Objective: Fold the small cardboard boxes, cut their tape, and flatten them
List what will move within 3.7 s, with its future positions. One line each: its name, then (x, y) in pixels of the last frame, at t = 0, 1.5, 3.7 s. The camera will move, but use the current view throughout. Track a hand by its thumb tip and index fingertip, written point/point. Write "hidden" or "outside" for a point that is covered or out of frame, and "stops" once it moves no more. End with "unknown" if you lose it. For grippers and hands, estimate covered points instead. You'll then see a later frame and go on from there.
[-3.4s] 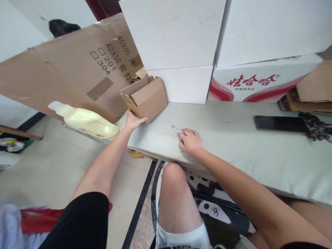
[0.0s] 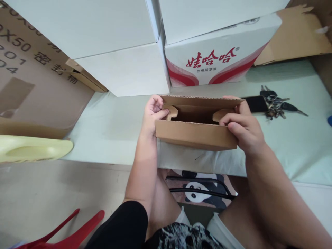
right hand: (225, 123)/(219, 130) (212, 150)/(202, 130) (220, 120)/(221, 112)

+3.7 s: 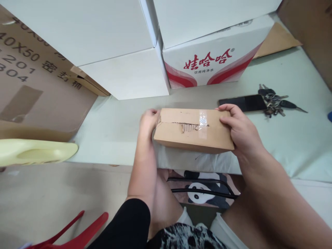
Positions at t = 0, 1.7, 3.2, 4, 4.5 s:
white utility knife: hidden (236, 111) (242, 124) (243, 124) (243, 127)
right hand: (217, 118)/(218, 111) (234, 114)/(238, 105) (215, 122)/(220, 128) (217, 125)/(222, 131) (215, 127)/(222, 132)

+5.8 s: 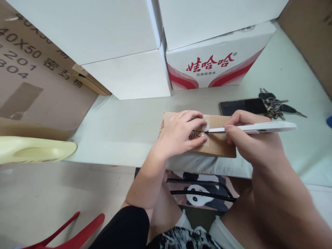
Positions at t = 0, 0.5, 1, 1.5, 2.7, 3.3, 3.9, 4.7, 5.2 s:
small brown cardboard box with taped seam: (199, 134) (199, 135) (199, 136) (203, 145) (196, 133) (191, 136) (191, 131) (195, 132) (195, 129)
white utility knife: (252, 128) (259, 127) (283, 121) (283, 113) hidden hidden hidden hidden hidden
left hand: (205, 136)/(207, 126) (206, 137)/(206, 125) (206, 138)/(206, 128) (199, 156)/(201, 139) (188, 129)/(190, 123) (172, 127)/(163, 143) (174, 126)/(177, 120) (176, 122)/(180, 119) (173, 121)/(177, 116)
right hand: (227, 129)/(231, 136) (235, 129)/(238, 136) (266, 121)/(268, 122) (270, 111)/(274, 107) (229, 141)/(223, 139) (216, 134)/(223, 146) (211, 136)/(206, 137) (219, 135)/(211, 135) (234, 133)/(221, 135)

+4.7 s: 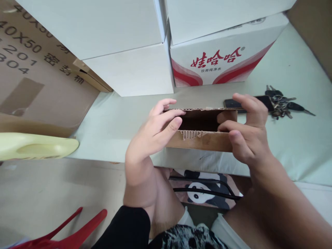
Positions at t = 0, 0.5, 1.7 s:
small brown cardboard box with taped seam: (201, 129) (202, 126) (211, 120)
left hand: (183, 119)/(186, 116) (180, 117)/(182, 113) (167, 104)/(182, 126)
right hand: (227, 133)/(217, 133) (243, 130)/(227, 132) (257, 120)/(242, 126)

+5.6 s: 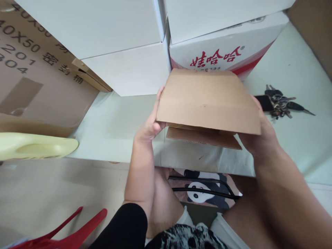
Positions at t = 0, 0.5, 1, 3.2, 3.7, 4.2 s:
small brown cardboard box with taped seam: (206, 107) (205, 112) (210, 110) hidden outside (304, 35)
left hand: (158, 127)/(169, 91) (185, 121)/(168, 94) (178, 123)/(172, 92) unknown

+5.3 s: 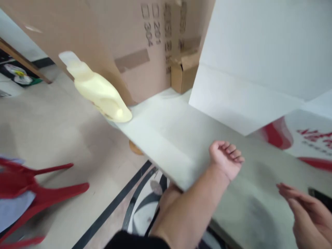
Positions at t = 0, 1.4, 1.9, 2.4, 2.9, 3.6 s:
small brown cardboard box with open flaps: (185, 73) (177, 75) (209, 119) outside hidden hidden
left hand: (226, 145)/(221, 150) (181, 130)/(182, 139) (179, 123)/(179, 142) (265, 143)/(236, 152) (312, 174)/(286, 153) (315, 174)/(305, 172)
right hand: (293, 201)/(284, 194) (178, 87)/(176, 83) (252, 149)/(246, 151) outside outside outside

